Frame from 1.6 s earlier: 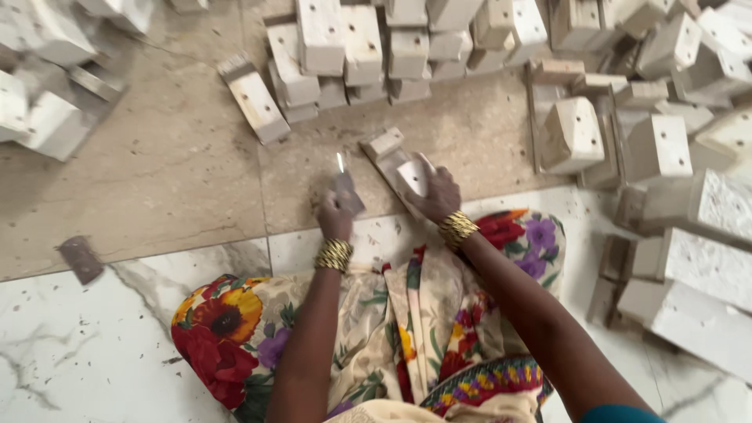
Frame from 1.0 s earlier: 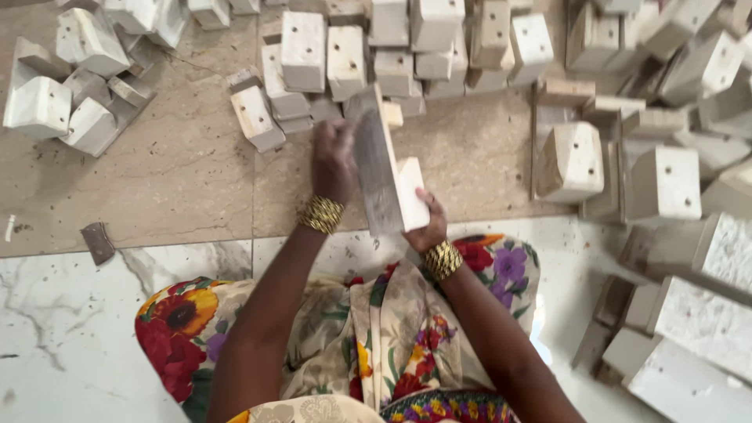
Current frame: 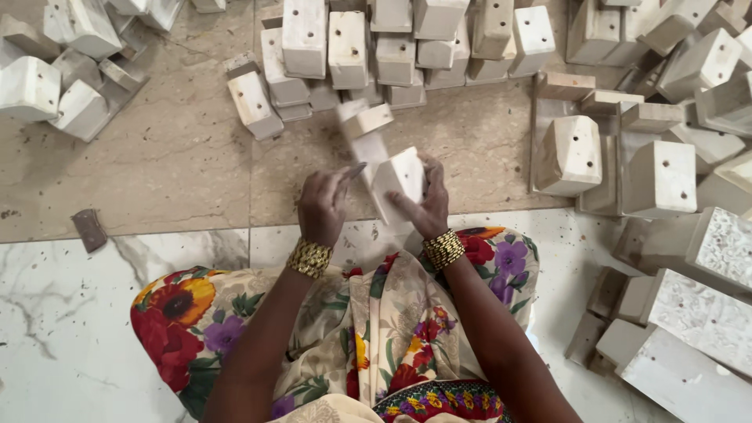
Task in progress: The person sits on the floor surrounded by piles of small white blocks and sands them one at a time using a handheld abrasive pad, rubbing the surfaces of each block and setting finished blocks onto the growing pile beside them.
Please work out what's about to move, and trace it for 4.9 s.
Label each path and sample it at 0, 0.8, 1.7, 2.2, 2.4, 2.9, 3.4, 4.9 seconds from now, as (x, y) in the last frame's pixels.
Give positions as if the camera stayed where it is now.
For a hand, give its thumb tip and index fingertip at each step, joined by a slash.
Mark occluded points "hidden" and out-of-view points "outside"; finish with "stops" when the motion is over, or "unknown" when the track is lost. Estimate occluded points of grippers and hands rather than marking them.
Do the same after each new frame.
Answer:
white wooden bracket block: (385, 162) (381, 181) (390, 192) (391, 192) (391, 193) (390, 186) (396, 191) (396, 196)
dark sandpaper piece: (354, 172) (357, 200) (391, 173) (401, 176) (384, 182) (417, 181) (399, 189) (389, 186)
left hand: (344, 180)/(343, 174) (350, 196)/(345, 187) (389, 219)/(368, 181) (389, 213)/(369, 176) (386, 209)/(369, 178) (390, 207)/(364, 176) (400, 212)/(371, 183) (402, 220)/(374, 188)
right hand: (391, 192)/(417, 157) (386, 193)/(395, 177) (393, 177)/(387, 164) (416, 176)/(413, 172) (389, 182)/(387, 183) (426, 178)/(430, 176) (405, 192)/(402, 191) (401, 184)/(396, 180)

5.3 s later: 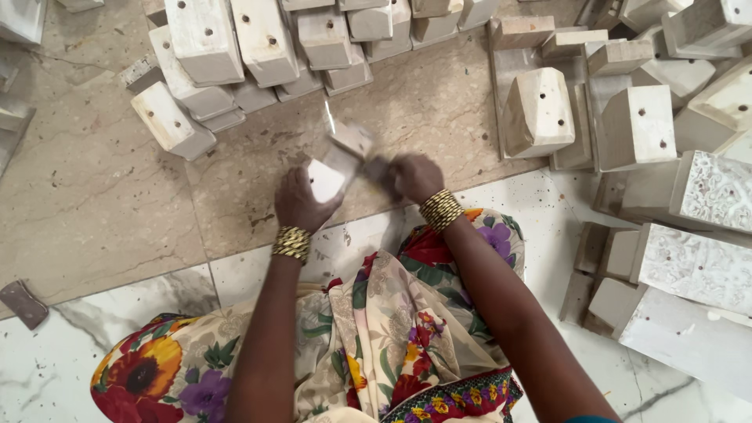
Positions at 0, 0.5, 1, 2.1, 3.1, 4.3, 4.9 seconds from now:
white wooden bracket block: (334, 167) (345, 193) (339, 180) (354, 180) (331, 198) (344, 180) (344, 177)
dark sandpaper piece: (380, 173) (373, 159) (360, 155) (358, 171) (359, 166) (350, 174) (360, 184)
left hand: (342, 194)/(309, 162) (344, 217)/(310, 186) (352, 221)/(311, 175) (358, 217)/(324, 177) (329, 218)/(312, 192) (309, 178)/(311, 179) (319, 164)/(328, 166)
right hand: (397, 167)/(394, 168) (377, 163)/(373, 157) (369, 162)/(370, 156) (369, 173)/(370, 173) (370, 158)/(371, 160) (359, 178)/(350, 171) (367, 174)/(360, 173)

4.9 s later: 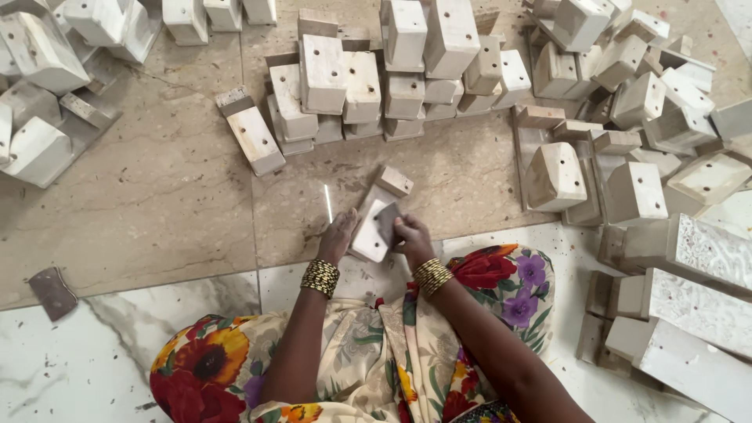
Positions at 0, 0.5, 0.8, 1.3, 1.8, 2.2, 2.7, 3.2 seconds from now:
white wooden bracket block: (378, 214) (379, 206) (367, 210) (382, 225) (373, 242) (391, 213) (386, 227) (394, 219)
dark sandpaper piece: (389, 223) (401, 218) (396, 220) (393, 212) (391, 248) (405, 230) (414, 185) (442, 175)
left hand: (361, 199)/(362, 204) (387, 227)/(366, 211) (383, 238)/(343, 209) (371, 207)/(364, 219) (378, 213)/(368, 202) (410, 255)/(395, 210) (389, 262)/(351, 207) (382, 262)/(353, 223)
right hand: (397, 215)/(390, 214) (405, 212)/(395, 209) (399, 210)/(394, 210) (398, 208)/(404, 207) (395, 239)/(394, 238) (406, 224)/(404, 223) (419, 188)/(424, 186) (437, 175)/(443, 165)

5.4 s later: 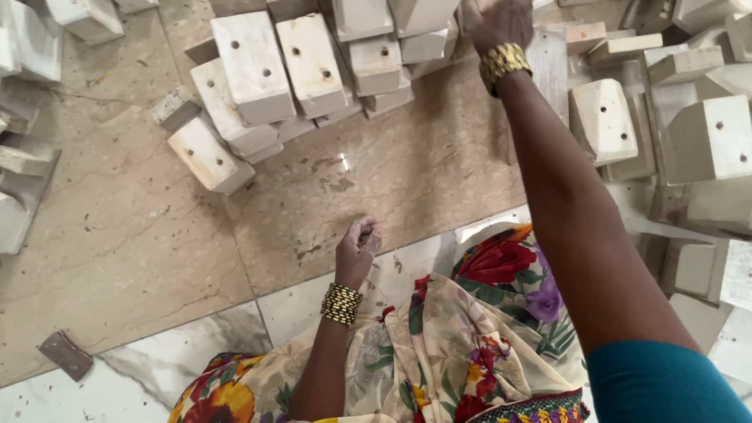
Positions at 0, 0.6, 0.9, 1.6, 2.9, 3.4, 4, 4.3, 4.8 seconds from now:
dark sandpaper piece: hidden (455, 161) (399, 192) (410, 143) (394, 199) (389, 226) (419, 173) (372, 168) (425, 167)
tan wooden bracket block: (475, 14) (420, 179) (369, 205) (382, 204) (381, 212) (378, 203) (358, 207) (363, 210) (367, 214)
left hand: (377, 230)/(374, 220) (400, 219)/(384, 197) (382, 209)/(347, 190) (392, 232)/(357, 194) (377, 243)/(336, 192) (379, 234)/(346, 198) (352, 232)/(325, 201) (359, 229)/(334, 201) (348, 226)/(347, 200)
right hand: (462, 2)/(486, 11) (418, 191)/(445, 194) (394, 207)/(386, 199) (423, 152)/(420, 141) (405, 194)/(398, 194) (400, 233)/(390, 227) (421, 179)/(415, 165) (381, 164)/(377, 158) (435, 170)/(433, 164)

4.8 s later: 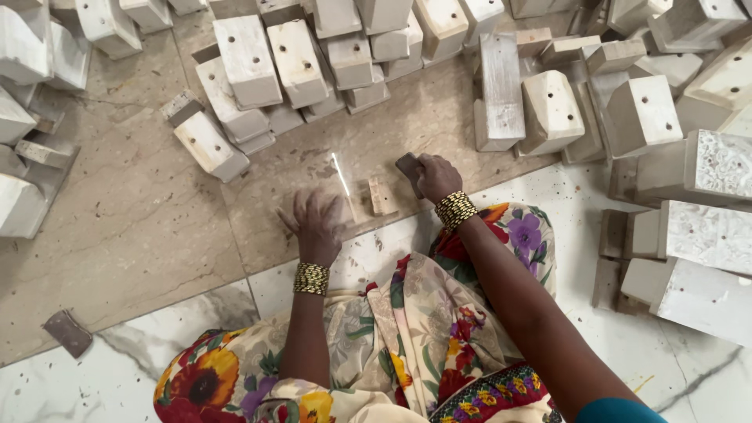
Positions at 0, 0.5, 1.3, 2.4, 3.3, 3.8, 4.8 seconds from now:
dark sandpaper piece: (409, 167) (379, 187) (385, 182) (390, 160) (337, 218) (339, 201) (374, 202)
tan wooden bracket block: (353, 202) (326, 196) (360, 202) (353, 194) (356, 189) (357, 185) (348, 193)
left hand: (338, 223)/(337, 197) (369, 211)/(344, 193) (354, 242)/(362, 226) (364, 234)/(314, 207) (367, 243)/(326, 227) (367, 242)/(322, 215) (364, 239)/(321, 226)
right hand: (417, 169)/(416, 164) (382, 188)/(382, 183) (391, 180)/(392, 173) (395, 166)/(397, 158) (344, 227)/(339, 217) (351, 203)/(346, 191) (369, 212)/(371, 198)

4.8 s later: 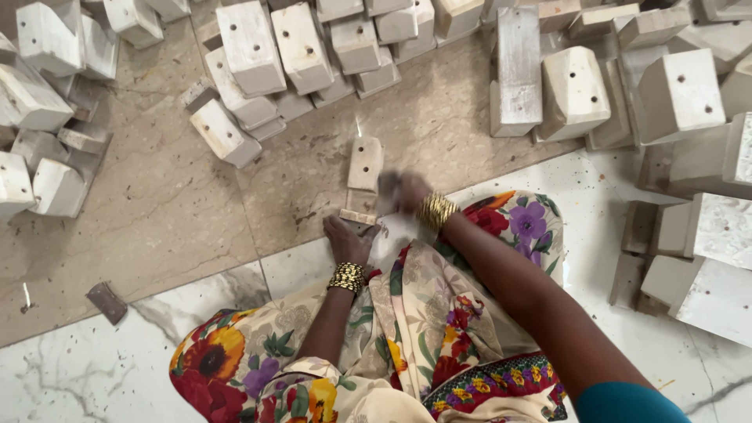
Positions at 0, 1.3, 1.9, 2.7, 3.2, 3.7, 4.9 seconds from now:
dark sandpaper piece: (389, 188) (402, 154) (373, 177) (369, 188) (371, 184) (411, 193) (474, 108)
tan wooden bracket block: (363, 179) (333, 198) (349, 193) (366, 196) (376, 199) (376, 193) (438, 125)
left hand: (379, 225)/(336, 211) (370, 223)/(353, 186) (374, 204)/(338, 179) (392, 221)/(347, 184) (395, 227)/(350, 181) (392, 224)/(338, 177) (355, 192)/(377, 188)
right hand: (383, 197)/(387, 183) (406, 156)/(404, 158) (383, 174)/(384, 168) (384, 187)/(386, 178) (379, 185)/(376, 175) (418, 195)/(426, 191) (428, 143)/(467, 100)

